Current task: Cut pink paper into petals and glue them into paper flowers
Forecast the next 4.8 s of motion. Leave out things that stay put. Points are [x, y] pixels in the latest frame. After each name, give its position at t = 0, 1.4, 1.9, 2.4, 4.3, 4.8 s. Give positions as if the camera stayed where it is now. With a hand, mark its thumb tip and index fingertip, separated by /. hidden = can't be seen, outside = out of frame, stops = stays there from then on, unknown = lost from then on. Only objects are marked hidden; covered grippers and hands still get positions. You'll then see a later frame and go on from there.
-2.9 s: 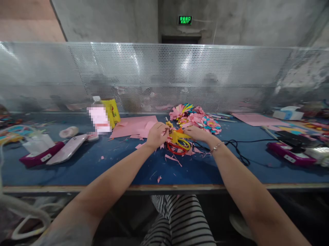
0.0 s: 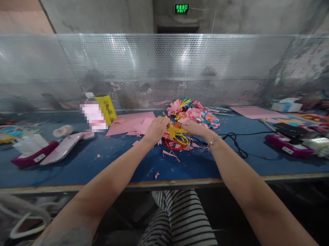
yellow hot glue gun: [175, 130] [175, 129] [175, 130] hidden [234, 127] [234, 127]
pink paper flower: [162, 137] [162, 137] [162, 138] [162, 137] [175, 153] [175, 153]
left hand: [166, 125]/[168, 126] [169, 130]/[169, 129] [167, 129]/[167, 130] [165, 128]/[166, 129] [138, 127]/[137, 126] [146, 131]/[140, 130]

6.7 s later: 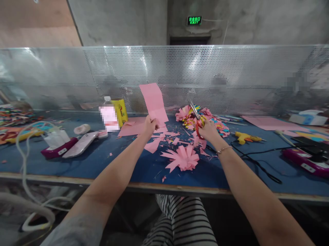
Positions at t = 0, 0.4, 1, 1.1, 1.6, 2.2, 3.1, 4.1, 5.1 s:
creased pink paper sheet: [154, 104] [152, 100] [156, 97] [156, 98] [157, 99] [157, 100] [163, 102] [164, 105] [160, 108]
left hand: [157, 120]/[155, 118] [160, 118]/[156, 115] [169, 121]/[164, 119] [168, 121]/[164, 119] [167, 121]/[162, 119] [167, 121]/[164, 118] [171, 124]/[165, 121] [171, 125]/[167, 121] [165, 117]/[165, 117]

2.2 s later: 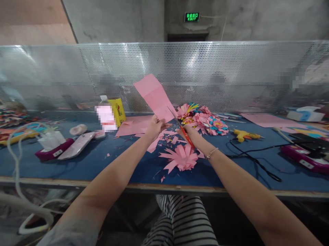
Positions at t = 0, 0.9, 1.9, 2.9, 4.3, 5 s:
creased pink paper sheet: [155, 98] [161, 100] [162, 104] [158, 107] [161, 111] [163, 113]
left hand: [166, 120]/[162, 117] [169, 122]/[164, 119] [170, 124]/[165, 120] [164, 116]/[163, 116] [166, 118]/[166, 118] [170, 121]/[171, 120]

